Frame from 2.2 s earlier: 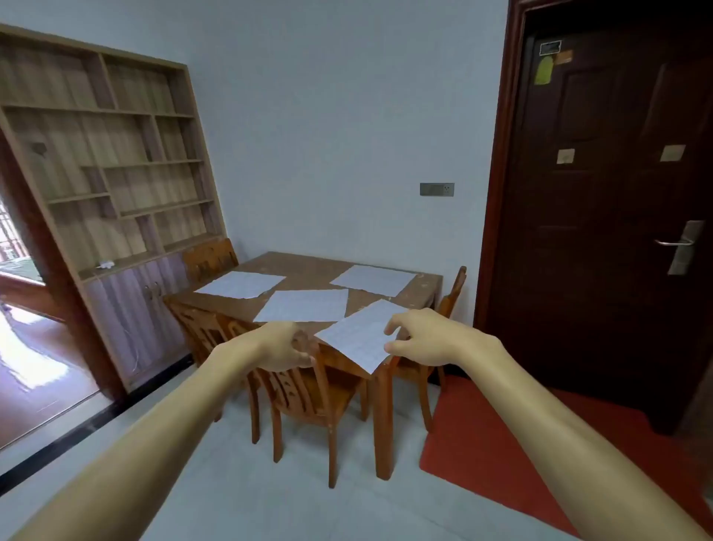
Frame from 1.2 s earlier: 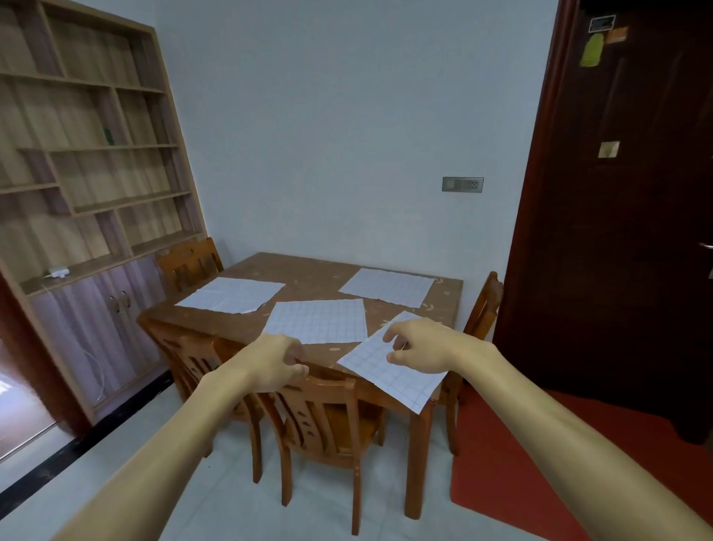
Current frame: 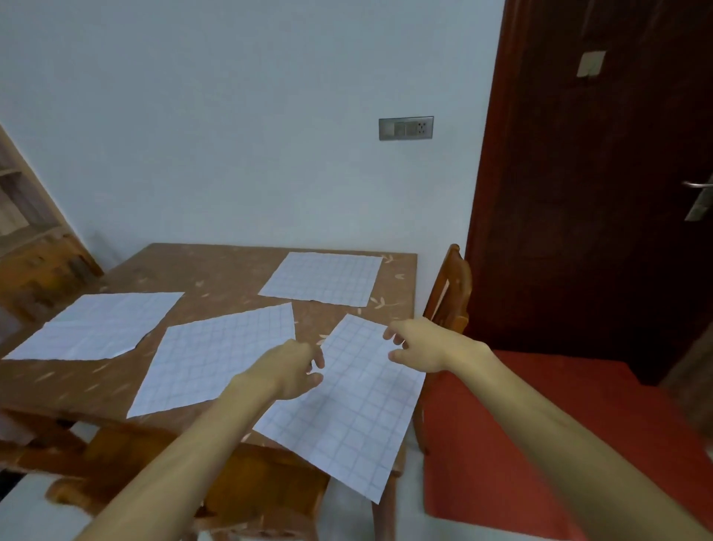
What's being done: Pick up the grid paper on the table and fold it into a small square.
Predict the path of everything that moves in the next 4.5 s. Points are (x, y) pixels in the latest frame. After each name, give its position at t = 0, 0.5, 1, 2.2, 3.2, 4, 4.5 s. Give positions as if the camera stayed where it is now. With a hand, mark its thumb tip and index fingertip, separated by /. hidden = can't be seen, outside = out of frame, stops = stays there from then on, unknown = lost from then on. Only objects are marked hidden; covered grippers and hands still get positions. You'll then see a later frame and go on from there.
white grid-patterned sheet: (352, 399) (352, 399) (352, 391) (355, 384) (333, 279) (340, 227) (343, 219)
left hand: (323, 373)/(323, 362) (324, 376)/(328, 373) (316, 442)/(337, 424) (295, 399)/(296, 404) (246, 195)/(251, 213) (238, 147)/(234, 140) (226, 127)/(236, 123)
right hand: (389, 351)/(385, 332) (373, 355)/(373, 343) (358, 426)/(357, 407) (375, 414)/(377, 417) (380, 210)/(385, 225) (387, 121)/(379, 124) (405, 105)/(396, 128)

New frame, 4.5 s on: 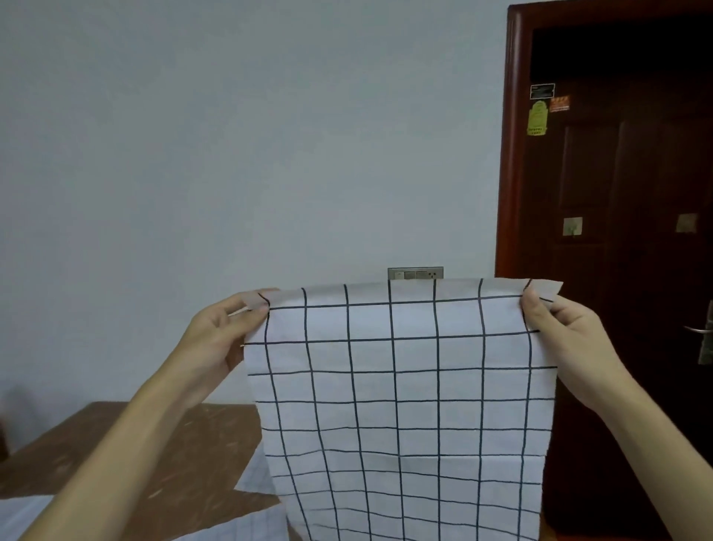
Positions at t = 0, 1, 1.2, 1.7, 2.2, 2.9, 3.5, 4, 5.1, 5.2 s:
white grid-patterned sheet: (403, 415) (376, 452) (364, 451) (390, 453) (396, 461) (414, 464) (410, 468) (445, 461) (451, 467) (432, 460)
left hand: (267, 309)/(281, 303) (364, 325)/(372, 334) (363, 310)/(376, 323) (377, 327)/(395, 331) (374, 323)/(377, 305) (355, 344)/(363, 319) (360, 348)/(358, 359) (372, 359)/(374, 365) (376, 379)/(337, 320) (366, 364)/(328, 310)
right hand: (522, 292)/(499, 314) (393, 316)/(385, 326) (387, 315)/(372, 321) (375, 322)/(364, 328) (392, 311)/(379, 316) (405, 314)/(400, 333) (416, 322)/(409, 333) (416, 309)/(409, 325) (440, 312)/(439, 299) (440, 319)/(447, 288)

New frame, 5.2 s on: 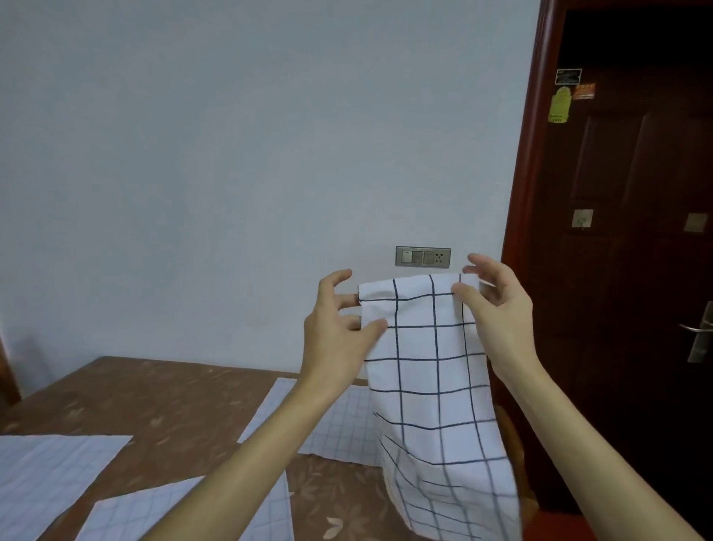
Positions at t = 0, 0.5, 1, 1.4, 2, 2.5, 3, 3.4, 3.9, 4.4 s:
white grid-patterned sheet: (440, 407) (402, 417) (399, 400) (463, 432) (473, 441) (418, 412) (398, 373) (384, 403) (385, 417) (381, 419)
left hand: (383, 321)/(351, 269) (402, 325)/(391, 285) (386, 402)/(372, 352) (352, 424)/(341, 471) (360, 448)/(369, 437) (307, 419)/(304, 395) (251, 383)/(252, 377) (344, 382)/(324, 348) (365, 361)/(369, 354) (357, 370)/(364, 366)
right hand: (455, 285)/(465, 257) (385, 310)/(384, 283) (458, 253)/(458, 250) (523, 236)/(515, 237) (562, 246)/(560, 248) (530, 268)/(529, 266) (508, 284)/(504, 283) (416, 287)/(424, 285) (415, 307)/(442, 270) (417, 338)/(424, 360)

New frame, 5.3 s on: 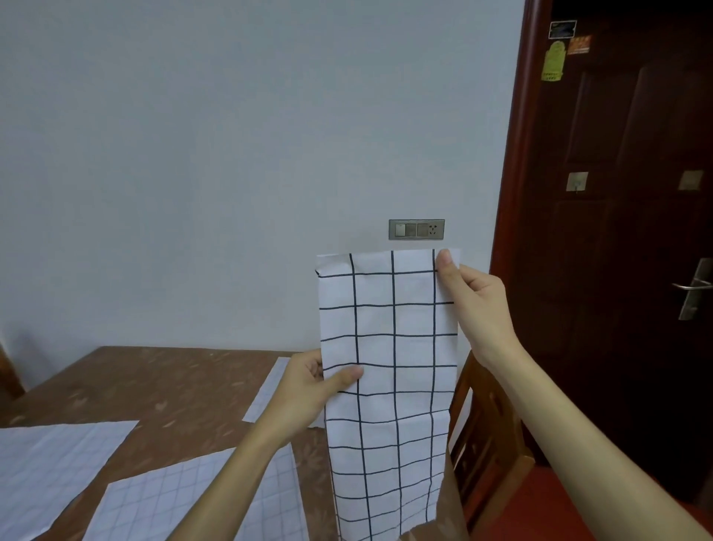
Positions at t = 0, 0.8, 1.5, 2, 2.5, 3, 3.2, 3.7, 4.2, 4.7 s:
white grid-patterned sheet: (388, 390) (359, 382) (404, 389) (388, 374) (376, 389) (367, 378) (365, 382) (363, 362) (377, 338) (389, 332)
left hand: (357, 367)/(362, 358) (300, 280)/(310, 283) (328, 356)/(326, 316) (331, 344)/(342, 322) (317, 318)/(318, 310) (331, 330)/(337, 327) (337, 330)/(338, 325) (333, 310)/(331, 302) (339, 326)/(342, 311) (331, 352)/(325, 325)
right hand: (443, 247)/(441, 298) (398, 352)/(394, 343) (414, 321)/(404, 302) (418, 333)/(418, 318) (412, 327)/(403, 284) (412, 311)/(400, 300) (403, 313)/(390, 301) (383, 345)/(381, 329) (390, 341)/(389, 327) (407, 320)/(420, 293)

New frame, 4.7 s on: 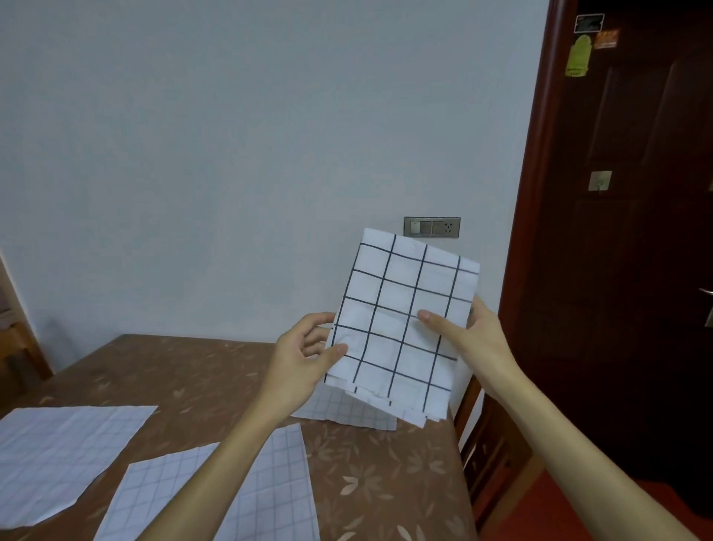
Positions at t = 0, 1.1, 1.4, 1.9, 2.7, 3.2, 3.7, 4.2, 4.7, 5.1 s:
white grid-patterned sheet: (403, 326) (390, 352) (381, 325) (398, 330) (391, 357) (397, 338) (405, 354) (402, 369) (396, 415) (407, 426)
left hand: (346, 344)/(340, 317) (362, 335)/(364, 328) (343, 314)/(347, 304) (342, 319)/(353, 309) (328, 321)/(336, 337) (367, 361)/(356, 318) (380, 353)/(383, 346) (376, 369)/(376, 363) (372, 417)/(376, 409) (371, 428)/(382, 426)
right hand: (422, 315)/(436, 288) (409, 301)/(410, 297) (438, 302)/(424, 309) (432, 324)/(421, 309) (453, 300)/(423, 310) (431, 328)/(428, 312) (430, 332)/(416, 320) (412, 372)/(417, 386) (413, 412)/(400, 407) (425, 425)/(408, 417)

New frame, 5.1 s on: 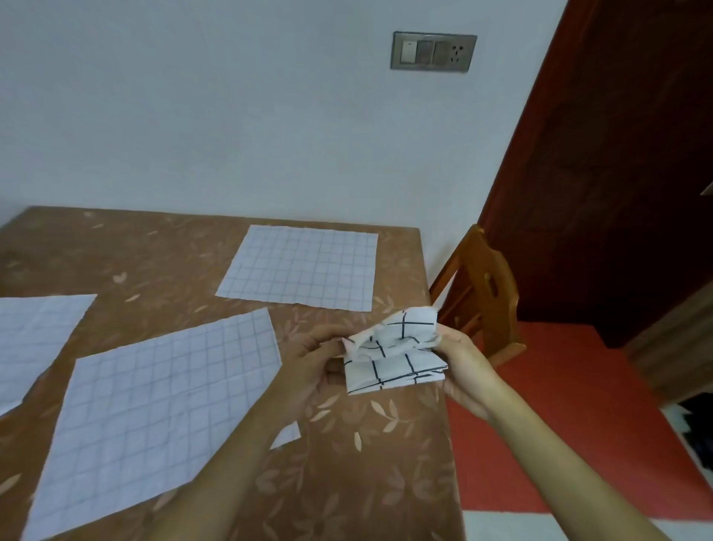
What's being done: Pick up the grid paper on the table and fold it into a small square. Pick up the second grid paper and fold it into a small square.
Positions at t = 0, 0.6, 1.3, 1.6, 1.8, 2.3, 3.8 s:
white grid-patterned sheet: (394, 352) (401, 319) (412, 308) (407, 303) (406, 306) (406, 303) (401, 308)
white grid-patterned sheet: (165, 415) (165, 415) (165, 415) (165, 415) (165, 415) (165, 415) (183, 396)
left hand: (346, 345)/(360, 343) (385, 328)/(377, 317) (419, 330)/(406, 330) (402, 334)/(387, 311) (413, 350)/(406, 319) (425, 345)/(406, 322) (273, 444)/(271, 434)
right hand: (414, 340)/(393, 332) (404, 326)/(402, 311) (411, 305)/(410, 304) (407, 305)/(407, 302) (408, 309)/(406, 295) (403, 313)/(395, 304) (370, 359)/(360, 357)

